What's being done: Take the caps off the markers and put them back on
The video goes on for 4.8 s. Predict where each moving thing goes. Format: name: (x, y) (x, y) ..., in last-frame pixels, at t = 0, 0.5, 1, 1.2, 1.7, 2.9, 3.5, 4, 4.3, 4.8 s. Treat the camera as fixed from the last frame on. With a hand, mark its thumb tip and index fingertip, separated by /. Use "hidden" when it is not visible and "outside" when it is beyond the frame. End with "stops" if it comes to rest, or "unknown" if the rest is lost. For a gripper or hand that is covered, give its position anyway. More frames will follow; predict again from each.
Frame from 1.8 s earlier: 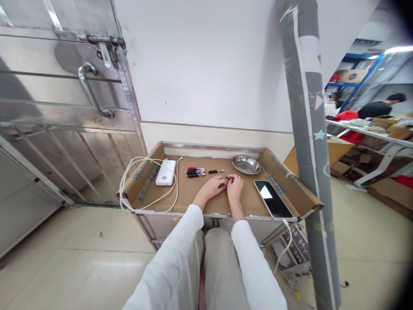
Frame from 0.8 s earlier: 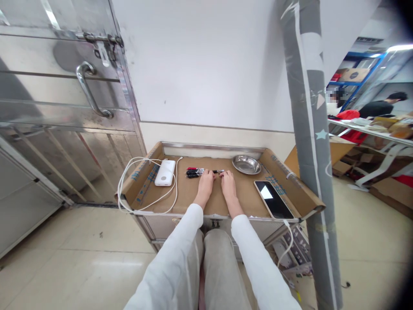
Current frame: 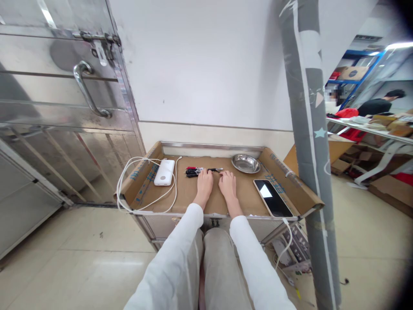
black-capped marker: (194, 176) (194, 176) (194, 176) (195, 174) (195, 174) (194, 174) (213, 173) (215, 172) stops
left hand: (210, 175)/(210, 174) (210, 176)/(211, 174) (201, 176)/(201, 172) (201, 175)/(201, 173) (203, 174)/(202, 172) (203, 174)/(202, 172) (215, 173)/(214, 173) (214, 171)/(212, 165) (212, 169)/(211, 164) (209, 169)/(210, 165)
right hand: (224, 178)/(220, 175) (223, 178)/(220, 173) (223, 178)/(218, 175) (218, 179)/(212, 180) (217, 179)/(212, 177) (218, 177)/(214, 173) (217, 175)/(213, 172) (218, 175)/(215, 172) stops

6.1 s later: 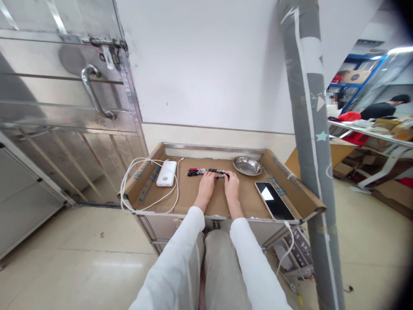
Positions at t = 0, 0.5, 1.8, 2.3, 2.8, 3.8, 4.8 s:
left hand: (215, 177)/(218, 179) (213, 178)/(217, 176) (212, 177)/(213, 177) (213, 177)/(214, 178) (213, 179)/(215, 178) (205, 178)/(203, 171) (201, 177)/(201, 174)

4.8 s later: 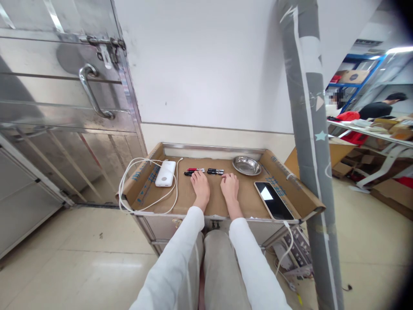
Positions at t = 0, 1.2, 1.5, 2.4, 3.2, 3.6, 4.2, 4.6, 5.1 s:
black-capped marker: (193, 174) (202, 175) (212, 176) (216, 176) stops
left hand: (200, 177)/(201, 174) (205, 176)/(207, 173) (211, 177)/(214, 172) (217, 175)/(216, 173) (214, 172)/(214, 168) (212, 171)/(212, 166) (208, 169)/(207, 165) (216, 174)/(216, 172) (216, 180)/(218, 179)

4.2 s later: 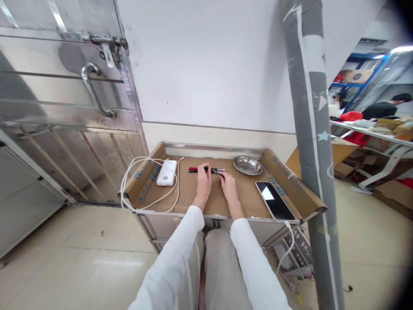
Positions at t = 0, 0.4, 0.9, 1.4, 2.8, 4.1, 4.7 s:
left hand: (209, 169)/(209, 165) (217, 174)/(217, 172) (217, 179)/(219, 179) (211, 177)/(215, 175) (213, 177)/(214, 178) (203, 177)/(201, 169) (202, 177)/(199, 170)

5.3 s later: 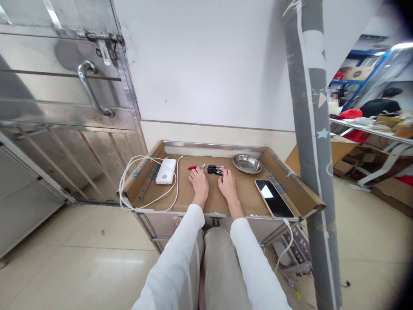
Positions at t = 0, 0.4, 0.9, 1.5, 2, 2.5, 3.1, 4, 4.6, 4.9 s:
black-capped marker: (199, 170) (216, 173) (217, 172) (216, 172) (217, 172) (217, 173) stops
left hand: (200, 172)/(200, 172) (220, 175)/(221, 172) (217, 172)/(217, 165) (211, 168)/(211, 164) (208, 168)/(208, 164) (206, 167)/(206, 164) (212, 174)/(213, 174) (212, 178)/(214, 174) (213, 178)/(214, 178) (210, 177)/(212, 178)

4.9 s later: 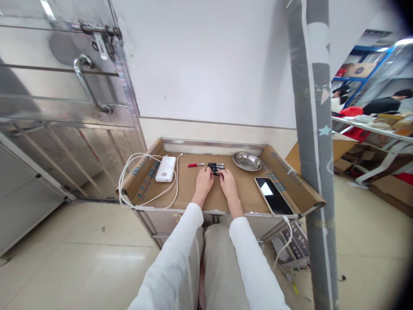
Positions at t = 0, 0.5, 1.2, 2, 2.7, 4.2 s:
red-capped marker: (196, 164) (196, 164) (196, 165) (217, 169) (218, 170) (217, 174)
left hand: (210, 175)/(212, 175) (207, 171)/(210, 171) (202, 172)/(199, 163) (214, 171)/(216, 168) (219, 171)/(218, 164) (215, 176)/(215, 177)
right hand: (222, 175)/(217, 173) (224, 176)/(219, 178) (225, 176)/(220, 177) (226, 174)/(224, 164) (221, 174)/(217, 171) (222, 173)/(217, 170)

